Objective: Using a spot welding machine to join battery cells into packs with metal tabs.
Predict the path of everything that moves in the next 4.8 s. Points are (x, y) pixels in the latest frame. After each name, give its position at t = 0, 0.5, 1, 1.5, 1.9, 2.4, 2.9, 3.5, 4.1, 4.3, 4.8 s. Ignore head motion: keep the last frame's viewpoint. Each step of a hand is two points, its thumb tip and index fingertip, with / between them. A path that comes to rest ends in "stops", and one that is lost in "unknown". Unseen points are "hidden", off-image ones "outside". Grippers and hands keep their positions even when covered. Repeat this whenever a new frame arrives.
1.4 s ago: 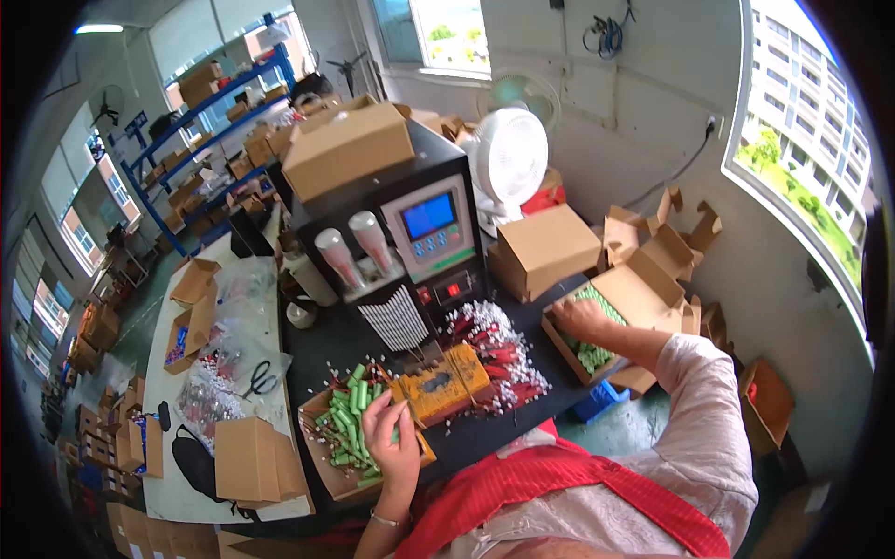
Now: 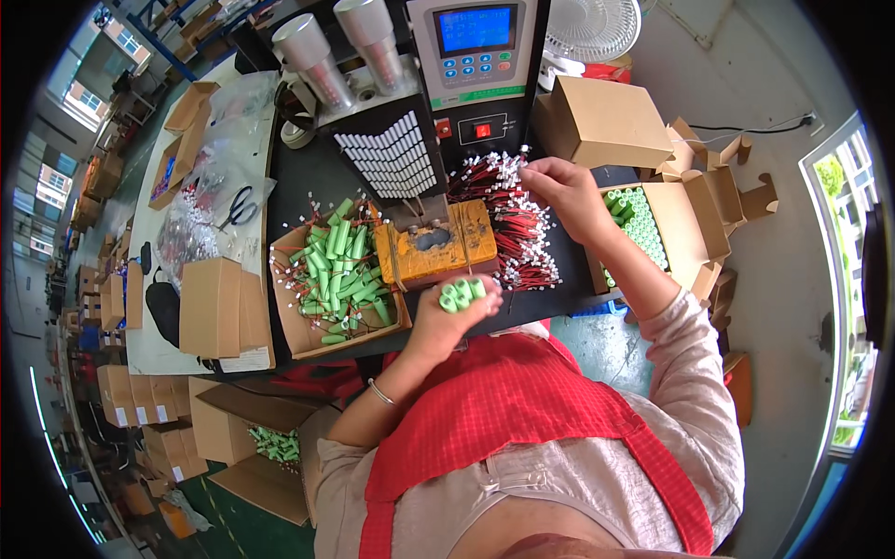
bunch of green battery cells: (461, 293) (433, 283) (425, 278) (428, 248) (425, 254) (400, 247) (425, 252) (384, 250) (359, 266) (371, 258) (422, 243)
red and black wire lead with white connector: (519, 170) (512, 234) (468, 272) (460, 230) (475, 260) (473, 259) (474, 252) (443, 226) hidden hidden hidden
red and black wire lead with white connector: hidden hidden hidden hidden hidden hidden hidden hidden hidden (551, 214) (498, 245)
left hand: (492, 299)/(493, 284) (464, 279)/(460, 263) (453, 277)/(447, 259) (440, 244)/(433, 228) (440, 253)/(432, 238) (429, 250)/(421, 237) (438, 247)/(427, 233) (403, 245)/(388, 231) (365, 258)/(375, 243) (392, 256)/(394, 240) (438, 246)/(429, 232)
right hand: (522, 177)/(519, 181) (519, 237)/(512, 242) (477, 274)/(480, 266) (461, 232)/(465, 238) (476, 270)/(473, 261) (480, 260)/(474, 249) (460, 243)/(462, 236) (482, 234)/(481, 221) (553, 213)/(551, 210) (557, 216)/(563, 212) (504, 250)/(515, 250)

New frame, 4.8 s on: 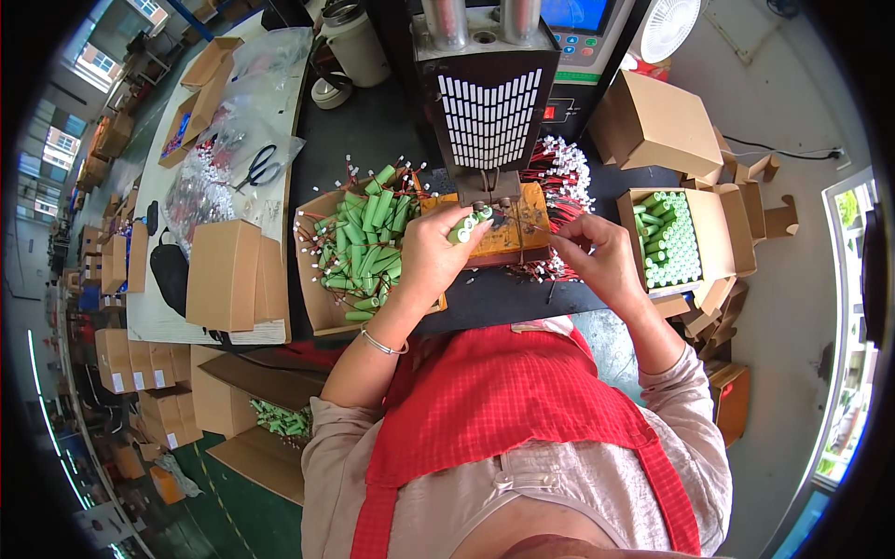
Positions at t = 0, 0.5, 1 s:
red and black wire lead with white connector: (550, 235) (533, 232) (530, 239)
right hand: (555, 241)/(566, 242) (545, 240)/(552, 246) (540, 247)/(542, 249)

